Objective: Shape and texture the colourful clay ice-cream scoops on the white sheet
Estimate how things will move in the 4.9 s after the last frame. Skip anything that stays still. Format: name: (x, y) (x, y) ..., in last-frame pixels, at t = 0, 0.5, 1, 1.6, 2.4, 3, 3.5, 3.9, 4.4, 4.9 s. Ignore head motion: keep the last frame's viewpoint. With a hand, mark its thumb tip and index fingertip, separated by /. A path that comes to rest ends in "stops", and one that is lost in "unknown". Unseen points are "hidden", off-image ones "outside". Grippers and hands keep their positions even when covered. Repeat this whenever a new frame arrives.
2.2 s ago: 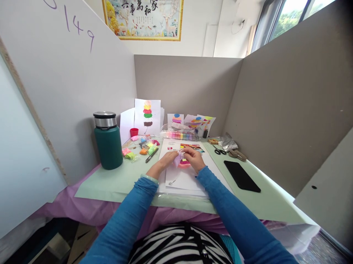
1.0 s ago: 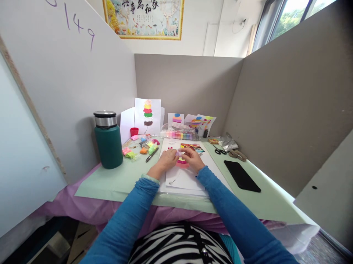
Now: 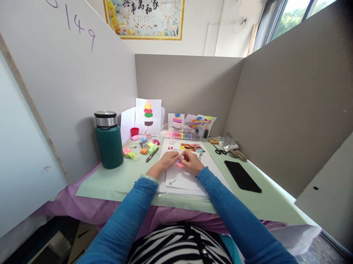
left hand: (181, 156)/(176, 160) (180, 153)/(177, 157) (179, 157)/(178, 153) (177, 154)/(179, 157) (177, 157)/(178, 161) (182, 154)/(181, 156) (181, 153)/(180, 157) (178, 154)/(178, 156) (178, 155)/(180, 153) (177, 154)/(179, 151)
right hand: (180, 159)/(183, 159) (184, 150)/(186, 154) (182, 153)/(180, 152) (180, 154)/(180, 152) (179, 157)/(183, 157) (190, 147)/(191, 148) (192, 148)/(192, 149) (186, 155)/(181, 151) (187, 156)/(181, 151) (185, 159)/(179, 153)

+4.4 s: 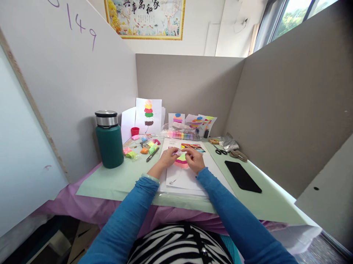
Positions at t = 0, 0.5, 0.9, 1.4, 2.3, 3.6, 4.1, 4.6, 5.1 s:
lilac clay in clear plastic packet: (179, 153) (178, 154) (177, 153) (179, 150) (178, 156) (179, 161) (179, 163) (159, 140) (166, 145)
left hand: (179, 154)/(180, 152) (177, 154)/(179, 151) (175, 154)/(179, 150) (182, 152)/(183, 151) (179, 151)/(176, 153) (178, 153)/(179, 155) (178, 156)/(178, 158) (153, 140)/(155, 143) (176, 149)/(176, 149)

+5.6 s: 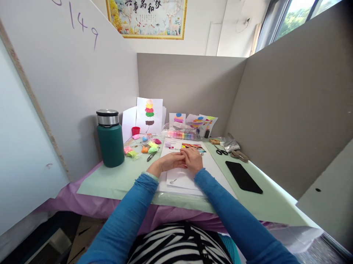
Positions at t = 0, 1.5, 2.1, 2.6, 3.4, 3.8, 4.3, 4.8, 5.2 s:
small piece of lilac clay: (181, 153) hidden (170, 148) (172, 148) (174, 148) hidden hidden hidden hidden
left hand: (187, 156)/(188, 157) (172, 140)/(179, 145) (170, 143)/(169, 145) (175, 147)/(176, 143) (174, 146)/(174, 144) (173, 143)/(177, 145) (165, 138)/(177, 142) (166, 138)/(179, 143) (171, 139)/(180, 145)
right hand: (182, 152)/(179, 150) (167, 164)/(169, 149) (171, 162)/(172, 150) (173, 163)/(172, 153) (178, 157)/(177, 146) (178, 162)/(173, 148) stops

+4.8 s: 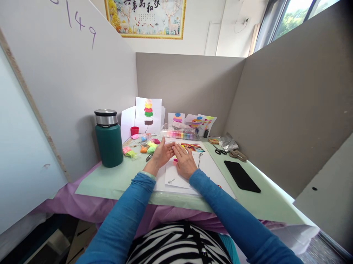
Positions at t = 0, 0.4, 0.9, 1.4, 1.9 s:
left hand: (165, 137)/(177, 143) (170, 139)/(179, 145) (168, 139)/(176, 144) (170, 139)/(178, 146) (174, 143)/(182, 150)

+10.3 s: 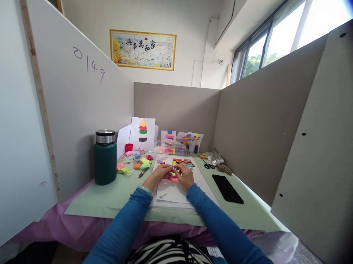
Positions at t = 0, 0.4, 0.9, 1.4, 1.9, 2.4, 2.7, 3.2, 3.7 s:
left hand: (175, 166)/(175, 169) (175, 166)/(175, 170) (175, 167)/(176, 170) (176, 169)/(178, 169) (176, 167)/(176, 170) (176, 167)/(176, 169) (174, 165)/(175, 167) (169, 160)/(175, 163) (166, 157)/(175, 162)
right hand: (175, 168)/(174, 167) (175, 169)/(174, 168) (175, 168)/(174, 168) (175, 169)/(173, 167) (175, 168)/(173, 167) (174, 169)/(173, 166) (171, 171)/(169, 163) stops

